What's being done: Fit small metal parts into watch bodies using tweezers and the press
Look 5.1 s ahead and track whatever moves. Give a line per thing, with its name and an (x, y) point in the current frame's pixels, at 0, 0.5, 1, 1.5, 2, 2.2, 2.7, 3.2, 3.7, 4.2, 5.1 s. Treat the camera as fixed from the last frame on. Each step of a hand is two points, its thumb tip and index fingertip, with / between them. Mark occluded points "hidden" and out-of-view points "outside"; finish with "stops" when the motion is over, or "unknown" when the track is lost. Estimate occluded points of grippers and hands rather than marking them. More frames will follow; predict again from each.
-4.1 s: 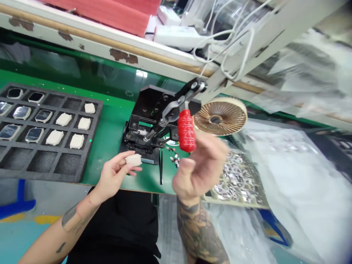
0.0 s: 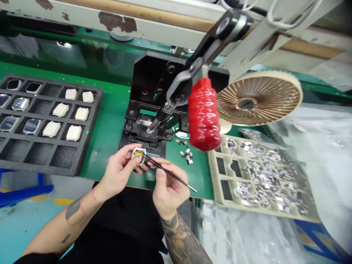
watch body with yellow battery: (139, 155) (137, 156) (137, 157) (137, 158) (135, 156) (132, 154) (137, 156) (137, 158) (138, 160) (140, 160) (147, 168)
black tweezers: (169, 173) (165, 172) (166, 170) (167, 169) (163, 171) (172, 163) (269, 190) (178, 159) (172, 163) stops
thin white film ring: hidden hidden hidden hidden hidden (133, 153) (231, 219) hidden hidden hidden hidden
small metal part: hidden hidden hidden hidden hidden hidden hidden hidden hidden (269, 192) (255, 173)
left hand: (142, 157)/(142, 146) (144, 160)/(143, 150) (143, 160)/(143, 148) (143, 162)/(143, 150) (142, 160)/(140, 147) (138, 155)/(137, 143) (138, 154)/(138, 145) (137, 158)/(135, 145) (141, 160)/(136, 147) (141, 162)/(137, 150) (148, 170)/(149, 166)
right hand: (159, 168)/(162, 165) (154, 168)/(155, 164) (157, 168)/(157, 163) (156, 166)/(157, 161) (159, 169)/(158, 165) (168, 164)/(169, 159) (255, 178)/(242, 180) (174, 164)/(174, 155) (265, 190)/(251, 179) (269, 194)/(266, 196) (259, 179)/(254, 173)

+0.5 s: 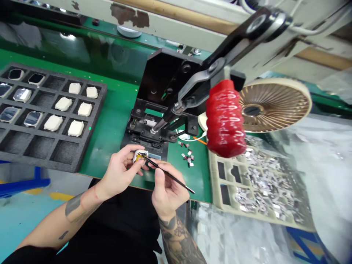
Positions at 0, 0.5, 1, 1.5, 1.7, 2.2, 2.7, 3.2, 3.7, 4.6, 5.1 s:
watch body with yellow battery: (140, 156) (141, 157) (140, 159) (139, 156) (136, 153) (141, 156) (139, 158) (141, 160) (142, 161) (149, 168) (148, 173)
black tweezers: (168, 174) (169, 172) (170, 171) (165, 172) (175, 165) (277, 200) (181, 161) (172, 158) stops
thin white film ring: hidden hidden hidden hidden (136, 152) (235, 226) hidden hidden hidden hidden hidden
small metal part: hidden hidden hidden hidden hidden hidden hidden hidden (269, 200) (257, 180) (150, 171)
left hand: (146, 161)/(145, 150) (146, 161)/(146, 149) (146, 162)/(146, 150) (145, 161)/(143, 147) (141, 155)/(140, 143) (141, 154)/(141, 144) (140, 158)/(137, 145) (143, 160)/(138, 147) (143, 162)/(139, 150) (150, 170)/(151, 166) (152, 173)/(150, 176)
right hand: (157, 169)/(158, 165) (159, 169)/(160, 165) (159, 167)/(160, 163) (162, 170)/(161, 166) (171, 166)/(172, 161) (262, 186)/(248, 187) (177, 166)/(177, 157) (265, 197)/(251, 185) (268, 202)/(265, 203) (261, 187)/(255, 180) (155, 169)/(150, 169)

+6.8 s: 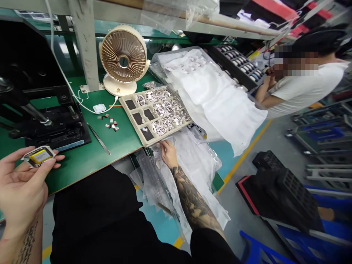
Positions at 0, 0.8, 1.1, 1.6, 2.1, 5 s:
watch body with yellow battery: hidden (50, 154) (52, 154) (58, 154) (51, 151) hidden
cream watch back cover: hidden (45, 153) (51, 152) (57, 153) (51, 150) hidden
press lever with red handle: outside outside outside outside hidden (14, 75)
right hand: (161, 145)/(156, 143) (58, 156)/(40, 151) (63, 152)/(55, 142) (44, 137)/(35, 118) unknown

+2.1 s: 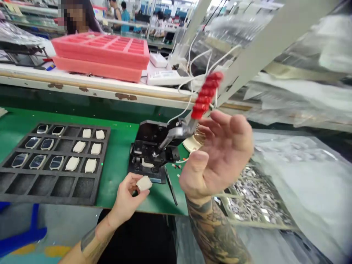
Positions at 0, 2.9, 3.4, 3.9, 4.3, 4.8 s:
watch body with yellow battery: (57, 162) (57, 162) (58, 163) (98, 179) (149, 185) (151, 190)
black tweezers: (172, 188) (172, 188) (176, 191) (182, 195) (178, 201) (175, 192)
press lever with red handle: (207, 95) (181, 156) stops
left hand: (149, 192)/(144, 183) (72, 129)/(71, 125) (61, 163)/(53, 167) (96, 176)/(99, 167) (153, 187)/(152, 178) (154, 192)/(154, 180)
right hand: (199, 158)/(216, 128) (167, 185)/(168, 172) unknown

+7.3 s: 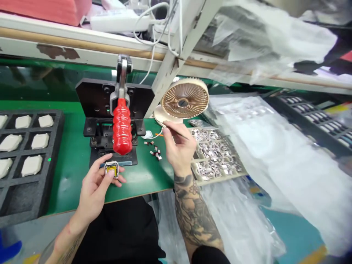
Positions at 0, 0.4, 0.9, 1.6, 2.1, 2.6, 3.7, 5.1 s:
watch body with yellow battery: (112, 169) (113, 171) (113, 171) (115, 173) (114, 176) (120, 177) (122, 181) hidden
black tweezers: (172, 130) (147, 166) stops
small metal part: hidden hidden hidden hidden (192, 136) (204, 133) (124, 178) hidden
left hand: (114, 168)/(112, 155) (117, 171)/(114, 161) (117, 173)/(113, 166) (117, 174)/(113, 168) (117, 176)/(116, 168) (121, 180)/(124, 174) (128, 180)/(129, 180) unknown
right hand: (166, 130)/(164, 125) (142, 177)/(145, 160) (195, 152)/(190, 152) (194, 133)/(187, 131) (195, 140)/(189, 140) (206, 141)/(201, 132) (126, 176)/(122, 177) (199, 201)/(196, 194)

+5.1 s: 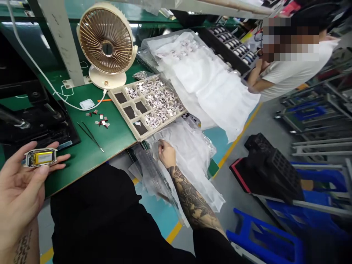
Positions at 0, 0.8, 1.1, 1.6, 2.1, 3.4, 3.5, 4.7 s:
watch body with yellow battery: hidden hidden hidden hidden hidden (47, 145) (60, 140) outside
watch body with yellow battery: hidden (41, 155) (40, 156) (39, 161) (50, 158) (31, 140) (39, 135) hidden
cream watch back cover: hidden hidden hidden hidden hidden (47, 145) (60, 140) outside
cream watch back cover: hidden (34, 154) (40, 156) (38, 159) (50, 157) (31, 140) (39, 135) hidden
press lever with red handle: outside outside outside outside hidden outside outside (55, 70)
right hand: (160, 145)/(158, 141) (53, 156)/(22, 155) (56, 159)/(31, 150) (39, 152)/(35, 152) outside (57, 148)/(40, 139) (68, 146)/(54, 136) unknown

